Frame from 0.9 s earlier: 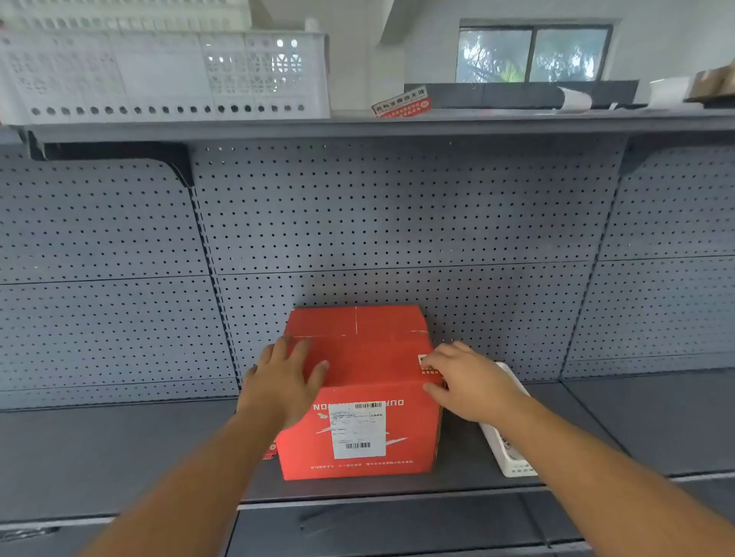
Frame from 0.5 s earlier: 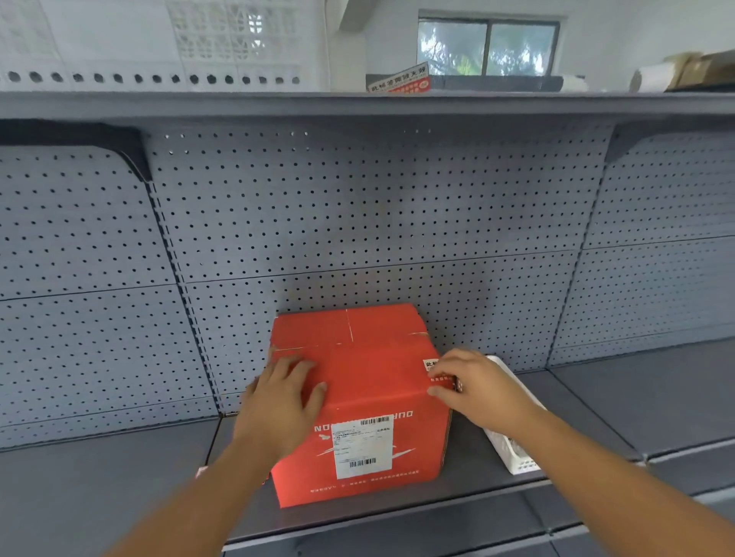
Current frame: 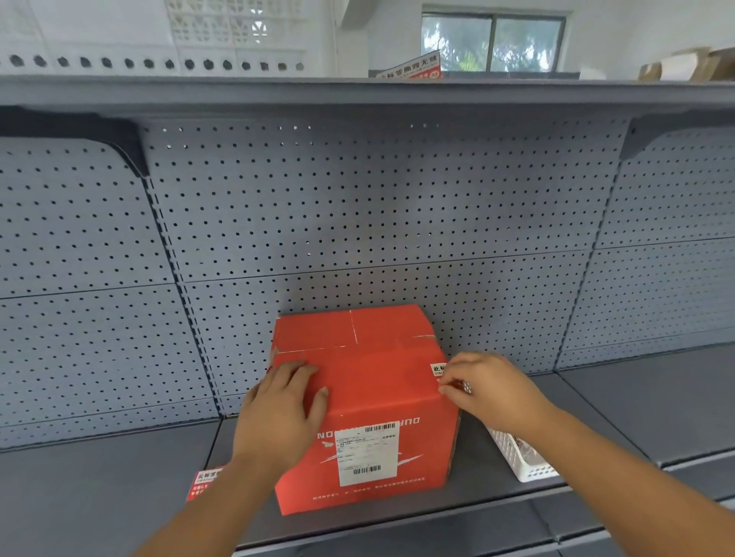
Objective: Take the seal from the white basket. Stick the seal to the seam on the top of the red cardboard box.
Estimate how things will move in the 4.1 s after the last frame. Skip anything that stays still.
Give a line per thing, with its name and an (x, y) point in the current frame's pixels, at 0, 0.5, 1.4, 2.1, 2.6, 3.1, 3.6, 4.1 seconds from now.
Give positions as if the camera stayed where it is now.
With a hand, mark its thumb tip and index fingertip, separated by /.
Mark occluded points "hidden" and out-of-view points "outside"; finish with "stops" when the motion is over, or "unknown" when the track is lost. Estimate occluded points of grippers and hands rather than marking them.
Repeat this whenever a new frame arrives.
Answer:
red and white seal sticker: (440, 372) (442, 374) (440, 373) (461, 370) (474, 373) (500, 355) (434, 319) (386, 331)
left hand: (323, 387)/(315, 368) (322, 391)/(314, 372) (319, 392)/(314, 374) (318, 392)/(314, 375) (319, 392)/(314, 375) (320, 391)/(315, 375) (378, 351)/(386, 353) (376, 332)/(382, 341)
right hand: (441, 389)/(441, 387) (446, 382)/(444, 386) (446, 386)/(451, 392) (474, 372)/(476, 382) (500, 378)/(497, 389) (510, 365)/(516, 382) (442, 329)/(445, 336) (394, 341)/(398, 339)

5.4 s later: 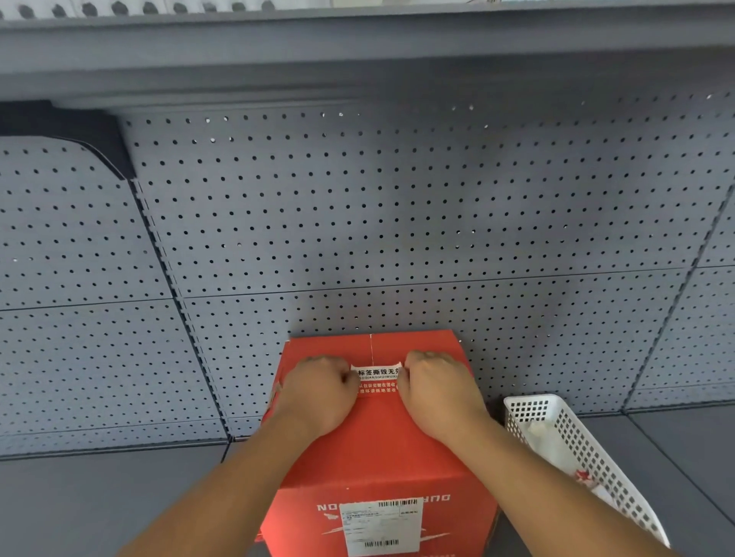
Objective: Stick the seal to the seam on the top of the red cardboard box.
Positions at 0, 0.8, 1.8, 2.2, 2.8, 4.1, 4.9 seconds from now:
left hand: (350, 368)/(338, 392) (352, 385)/(381, 365) (370, 402)/(372, 367) (357, 405)/(361, 392) (360, 409)/(367, 395) (366, 404)/(351, 361) (373, 406)/(349, 382)
right hand: (403, 363)/(412, 371) (408, 369)/(405, 363) (390, 400)/(383, 364) (403, 396)/(398, 383) (402, 403)/(396, 396) (397, 393)/(404, 360) (401, 401)/(404, 368)

